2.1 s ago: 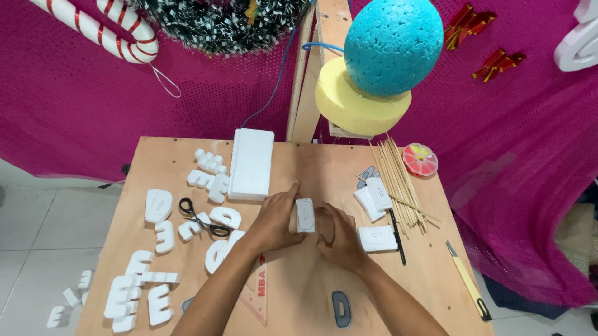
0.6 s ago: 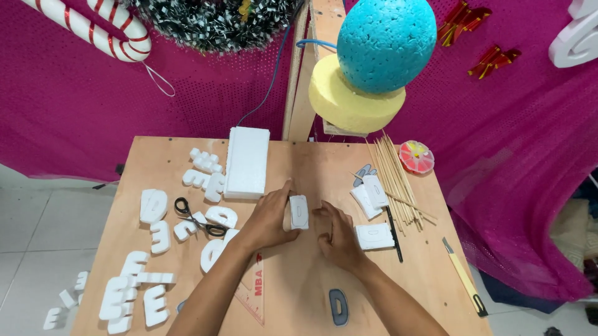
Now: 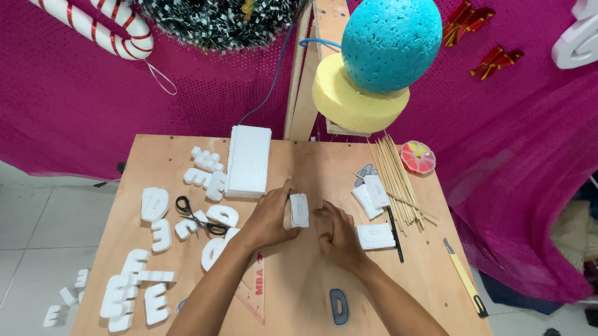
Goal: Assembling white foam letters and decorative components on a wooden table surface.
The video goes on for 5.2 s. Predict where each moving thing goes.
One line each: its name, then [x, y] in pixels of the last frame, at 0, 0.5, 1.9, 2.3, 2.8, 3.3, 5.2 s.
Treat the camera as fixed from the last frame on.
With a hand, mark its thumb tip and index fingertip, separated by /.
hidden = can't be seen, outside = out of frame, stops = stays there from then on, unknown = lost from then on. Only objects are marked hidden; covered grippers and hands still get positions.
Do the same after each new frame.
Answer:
left hand: [299, 232]/[290, 180] [298, 231]/[289, 179] [297, 228]/[288, 179] [298, 228]/[288, 178] [298, 226]/[288, 178] [297, 225]/[288, 177] [296, 220]/[287, 176]

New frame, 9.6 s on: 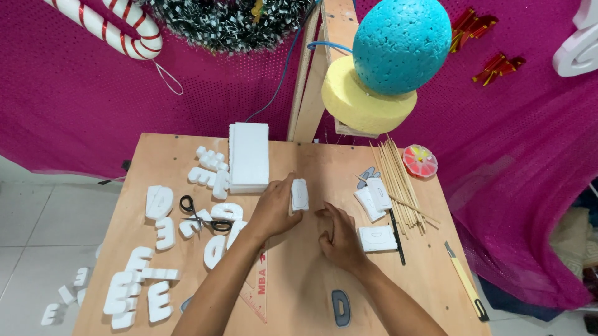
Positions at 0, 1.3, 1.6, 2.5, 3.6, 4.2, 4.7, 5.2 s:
right hand: [327, 235]/[323, 203] [315, 185]/[307, 169] [310, 185]/[306, 173] [306, 188]/[306, 176] [308, 186]/[307, 174] stops

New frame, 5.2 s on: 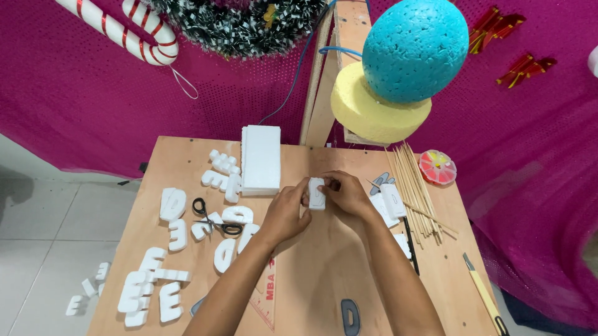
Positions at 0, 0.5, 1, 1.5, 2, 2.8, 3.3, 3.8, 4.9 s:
white foam letter D piece: [317, 193] [318, 193] [318, 193] [319, 193] [319, 193] [321, 194] [321, 194] [322, 192] [330, 195]
thin white foam sliver: hidden hidden hidden hidden [309, 202] hidden hidden [309, 199] [301, 193]
left hand: [306, 212]/[308, 178] [305, 213]/[308, 179] [304, 213]/[308, 179] [311, 215]/[309, 179] [306, 210]/[309, 180] [294, 200]/[302, 183] [309, 215]/[308, 197] [304, 206]/[306, 201] [292, 202]/[293, 197]
right hand: [321, 189]/[320, 176] [322, 191]/[321, 177] [323, 191]/[322, 177] [324, 190]/[323, 176] [323, 189]/[323, 177] [333, 191]/[328, 179] [325, 193]/[326, 178] [324, 192]/[326, 176] [330, 193]/[326, 178]

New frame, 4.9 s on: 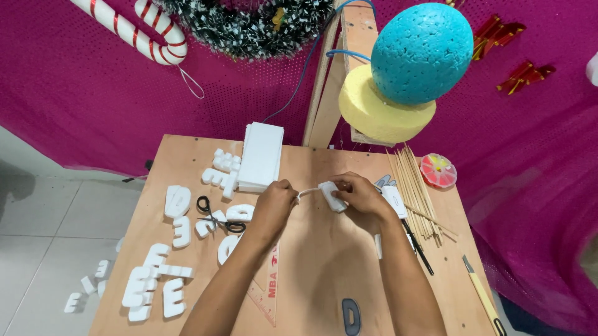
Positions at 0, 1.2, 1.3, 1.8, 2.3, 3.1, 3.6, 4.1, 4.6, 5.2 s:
white foam letter D piece: [333, 196] [324, 255] [320, 254] [319, 256] [315, 270] [324, 251] [321, 252] [319, 252] [319, 251] [341, 204]
curved white foam offcut: hidden hidden hidden [320, 243] [320, 240] [298, 215] [296, 223] [422, 290] [446, 308] [446, 308]
thin white foam sliver: [304, 193] [288, 206] [288, 206] [288, 206] [288, 206] hidden hidden hidden hidden hidden
left hand: [294, 202]/[296, 197] [311, 242]/[306, 226] [307, 249]/[305, 237] [303, 250]/[301, 244] [300, 246]/[298, 239] [286, 208]/[292, 204] [273, 218]/[282, 215] [399, 270]/[416, 265] [425, 288]/[446, 279] [294, 208]/[299, 195]
right hand: [333, 194]/[329, 179] [324, 273]/[326, 238] [320, 269]/[322, 243] [325, 264]/[332, 242] [321, 278]/[322, 247] [327, 263]/[327, 242] [326, 266]/[326, 242] [321, 267]/[325, 240] [325, 268]/[325, 238] [336, 211]/[345, 201]

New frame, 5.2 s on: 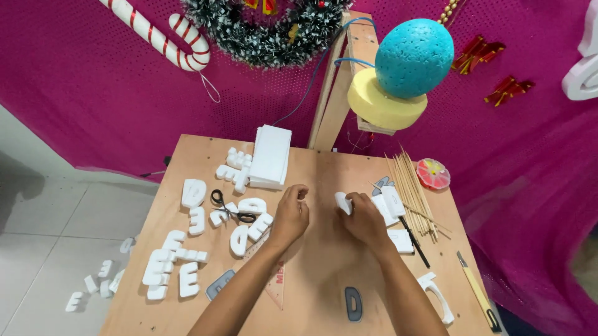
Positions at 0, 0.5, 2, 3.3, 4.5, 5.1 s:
white foam letter D piece: [343, 202] [331, 196] [333, 191] [352, 174] [342, 186] [338, 190]
right hand: [339, 208]/[347, 199] [337, 202]/[333, 188] [343, 196]/[341, 179] [356, 180]/[359, 174] [345, 196]/[339, 186] [346, 197]/[339, 188]

